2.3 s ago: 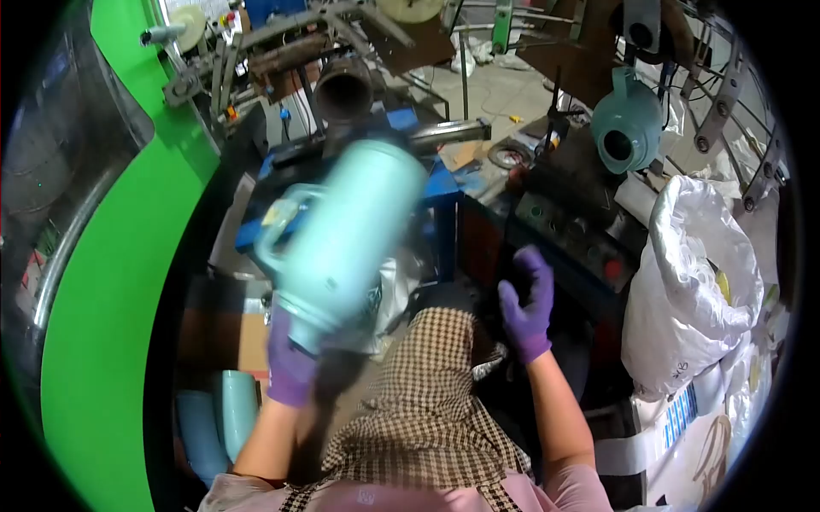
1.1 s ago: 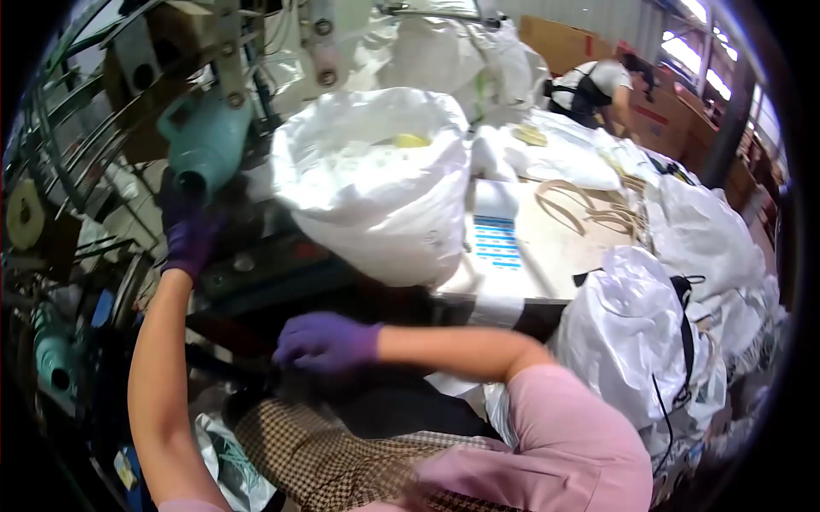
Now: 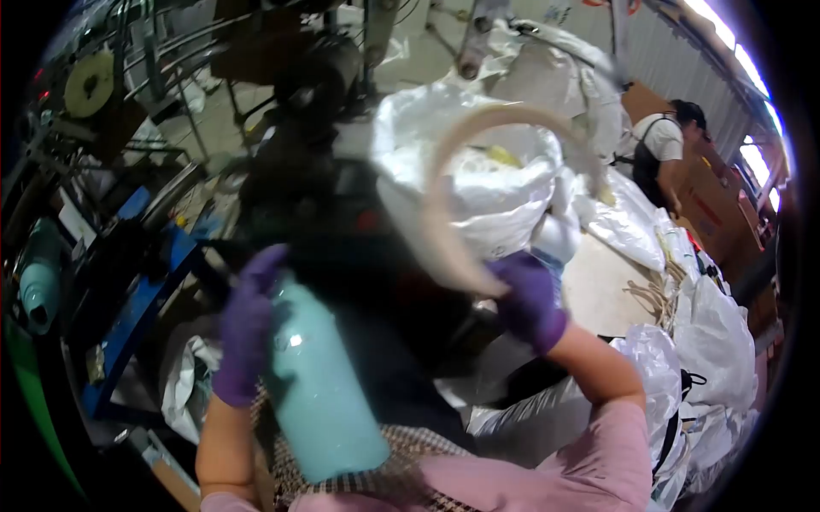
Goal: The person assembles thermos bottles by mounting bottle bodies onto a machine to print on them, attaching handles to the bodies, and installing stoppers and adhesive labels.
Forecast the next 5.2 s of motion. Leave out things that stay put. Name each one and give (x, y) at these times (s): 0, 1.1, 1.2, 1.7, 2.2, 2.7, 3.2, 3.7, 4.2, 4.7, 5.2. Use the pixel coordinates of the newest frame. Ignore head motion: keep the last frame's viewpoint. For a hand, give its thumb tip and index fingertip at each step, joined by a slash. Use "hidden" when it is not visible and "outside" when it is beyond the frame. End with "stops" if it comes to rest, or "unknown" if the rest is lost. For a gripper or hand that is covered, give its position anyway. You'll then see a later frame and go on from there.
mint green thermos body: (318, 384) (310, 373) (310, 373) (304, 371) (379, 352) (662, 202) hidden hidden hidden (638, 197) (638, 197)
mint green thermos body: outside outside outside outside outside outside outside outside (135, 491) (178, 433) (159, 396)
beige arched handle: (493, 118) (242, 231) (227, 235) (246, 258) (363, 404) (682, 206) hidden hidden hidden hidden hidden
left hand: (278, 298)/(277, 251) (223, 299)/(233, 293) (216, 312)/(229, 310) (234, 340)/(233, 325) (214, 431)/(214, 426) (206, 442)/(215, 437) outside outside (227, 474)/(178, 452) (268, 443)/(235, 420) (162, 403)/(109, 389)
right hand: (486, 286)/(470, 271) (297, 257)/(288, 243) (289, 267)/(284, 235) (309, 321)/(291, 277) (464, 251)/(425, 236) (639, 264)/(637, 251) (409, 288)/(399, 261) (360, 355)/(344, 337) (254, 491)/(217, 473) (274, 456)/(251, 441) (466, 170)/(464, 162)

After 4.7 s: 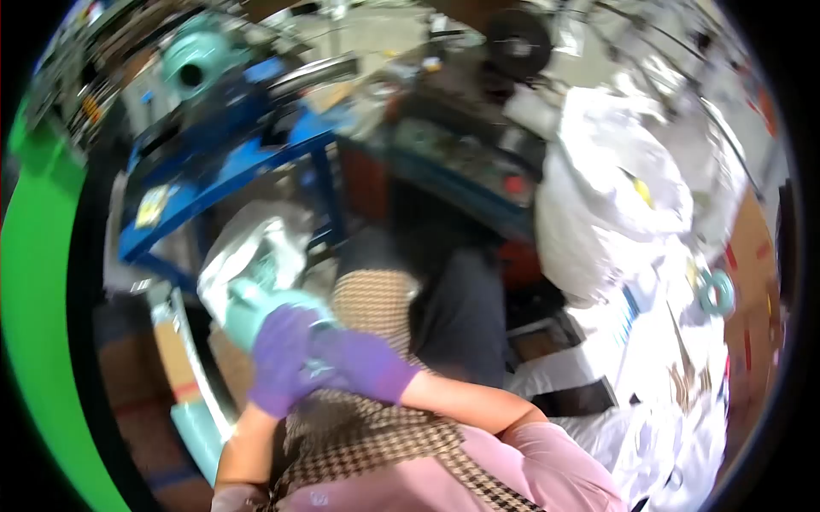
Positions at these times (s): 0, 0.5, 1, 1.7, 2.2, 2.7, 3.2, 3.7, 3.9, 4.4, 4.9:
mint green thermos body: (201, 56) (201, 56) (201, 56) (201, 56) (201, 56) (201, 56) (201, 56) (201, 56) (201, 56) (192, 54) (492, 328)
mint green thermos body: (272, 323) (233, 264) (336, 336) (343, 300) (362, 301) (450, 288) (429, 276) (411, 277) (372, 272) (148, 272) (184, 61)
small blue and white label: hidden hidden hidden hidden hidden (620, 333) (578, 286) (444, 235) (412, 209) hidden hidden
left hand: (339, 360)/(315, 322) (226, 273)/(166, 237) (305, 332)/(270, 298) (334, 346)/(285, 257) (375, 344)/(357, 288) (397, 399)/(422, 396) (396, 378)/(429, 390) (394, 387)/(430, 392) (361, 399)/(347, 323) (155, 375)/(140, 345) (203, 115)/(182, 61)
right hand: (330, 374)/(314, 349) (615, 188)/(615, 180) (638, 162)/(641, 163) (324, 357)/(312, 333) (348, 353)/(340, 337) (621, 333)/(630, 327) (584, 288)/(583, 283) (451, 234)/(454, 214) (418, 199)/(442, 170) (203, 103)/(202, 81) (644, 275)/(620, 228)

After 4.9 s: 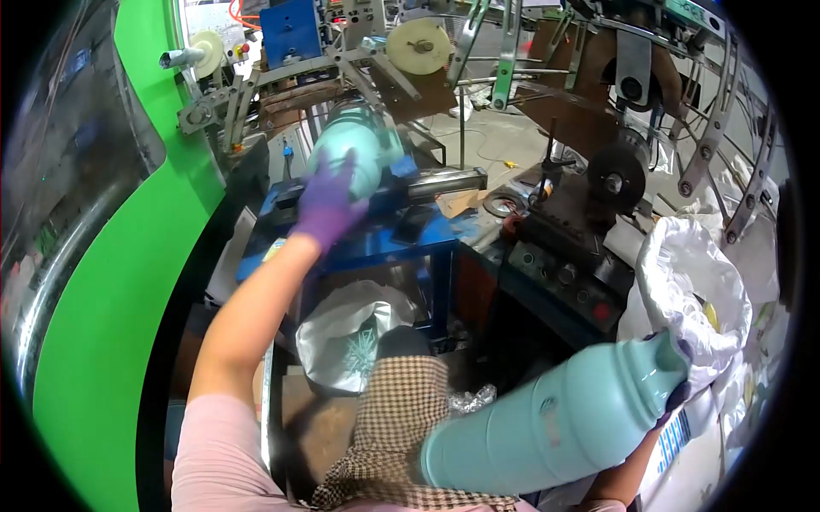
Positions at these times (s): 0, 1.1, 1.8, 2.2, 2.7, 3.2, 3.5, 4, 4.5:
mint green thermos body: (551, 422) (445, 273) (624, 164) (619, 170) (613, 177) stops
mint green thermos body: (249, 438) (249, 438) (249, 438) (249, 438) (233, 426) (276, 382) (344, 374) (408, 338) (439, 354)
left hand: (361, 202)/(351, 151) (353, 255)/(371, 231) (632, 187)/(618, 165) (283, 455)/(281, 451) (218, 470)/(229, 464) (339, 429)/(320, 405) (400, 429)/(398, 384) (356, 361)/(331, 306) (355, 396)/(308, 336)
right hand: (682, 388)/(670, 350) (558, 400)/(561, 391) (517, 394)/(519, 382) (548, 394)/(549, 381) (537, 390)/(537, 379) (429, 435)/(423, 420) (391, 437)/(389, 416) (503, 426)/(507, 396) (667, 278)/(664, 260)

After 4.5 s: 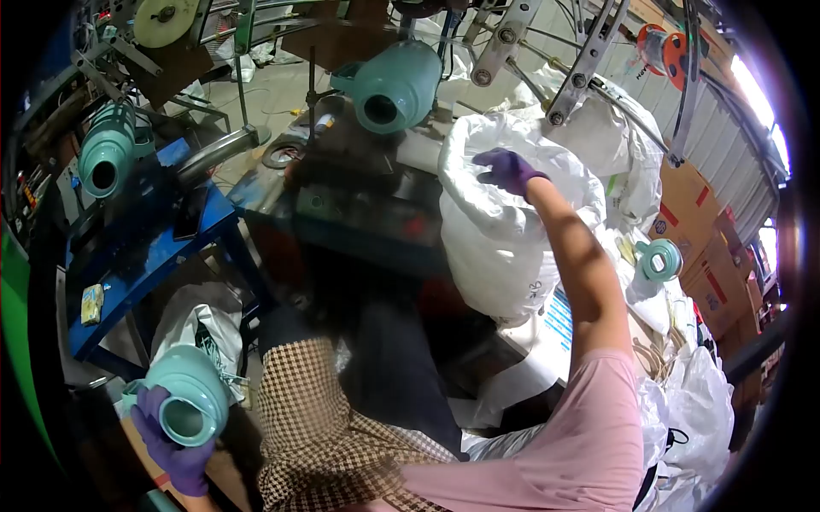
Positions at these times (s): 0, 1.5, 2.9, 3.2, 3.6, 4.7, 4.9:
mint green thermos body: (186, 394) (105, 413) (320, 348) (363, 346) (354, 347) (236, 379) (190, 388)
small blue and white label: hidden hidden hidden (559, 330) (560, 330) (324, 285) (270, 289)
left hand: (208, 430)/(131, 395) (238, 428)/(194, 386) (316, 437)/(320, 419) (351, 456)/(365, 442) (351, 449)/(376, 437) (299, 463)/(296, 425) (273, 458)/(224, 419)
right hand: (483, 175)/(474, 159) (322, 393)/(312, 382) (483, 355)/(483, 341) (562, 345)/(568, 339) (560, 335)/(565, 330) (343, 264)/(345, 250) (306, 260)/(315, 238)

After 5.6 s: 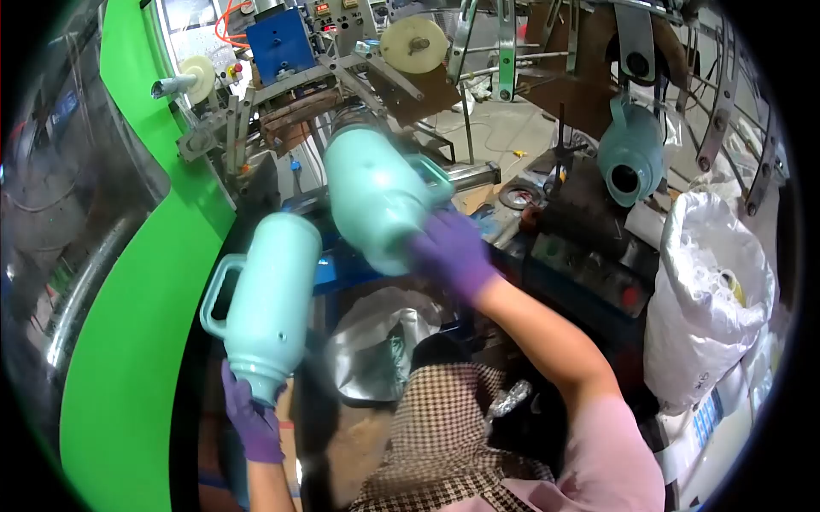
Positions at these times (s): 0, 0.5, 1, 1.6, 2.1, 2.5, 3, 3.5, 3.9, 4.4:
mint green thermos body: (632, 151) (632, 151) (632, 151) (632, 151) (626, 172) (618, 423) (561, 433) (592, 422) (593, 428) (622, 411)
mint green thermos body: (381, 198) (502, 417) (503, 418) (435, 233) (474, 196) (537, 180) (589, 183) (626, 150) stops
mint green thermos body: (272, 305) (359, 138) (444, 164) stops
left hand: (243, 379)/(234, 350) (377, 173)/(383, 147) (517, 427)/(577, 332) (338, 268)/(325, 238) (410, 247)/(384, 234) (498, 237)/(458, 205) (589, 249)/(559, 201) (636, 217)/(644, 176) (653, 406)/(668, 377) (647, 393)/(657, 375)
right hand: (416, 257)/(415, 241) (579, 393)/(594, 376) (557, 368)/(563, 291) (657, 326)/(677, 347) (616, 245)/(618, 235) (671, 457)/(691, 441) (609, 443)/(633, 427) (608, 430)/(627, 414) (663, 419)/(682, 368) unknown

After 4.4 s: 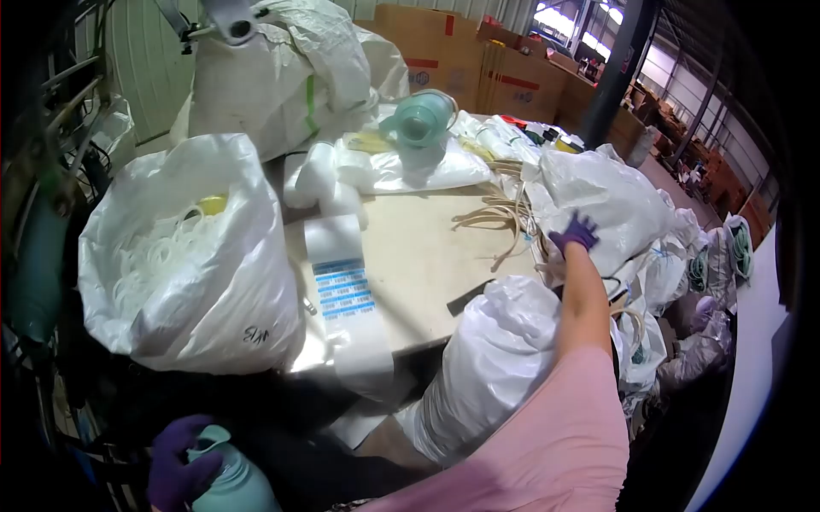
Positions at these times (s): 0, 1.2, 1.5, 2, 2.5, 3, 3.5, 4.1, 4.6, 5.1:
mint green thermos body: (233, 480) (244, 473) (213, 486) outside outside outside hidden hidden hidden outside
beige arched handle: hidden hidden hidden hidden (434, 167) (146, 331) hidden hidden outside outside
left hand: (215, 458)/(205, 426) (214, 456)/(213, 429) (166, 452)/(151, 435) (116, 508)/(111, 478) outside/(114, 494) unknown
right hand: (549, 236)/(579, 209) (590, 224)/(595, 222) (487, 202)/(467, 186) (508, 251)/(489, 231) (465, 171)/(474, 165) (208, 327)/(180, 298) unknown

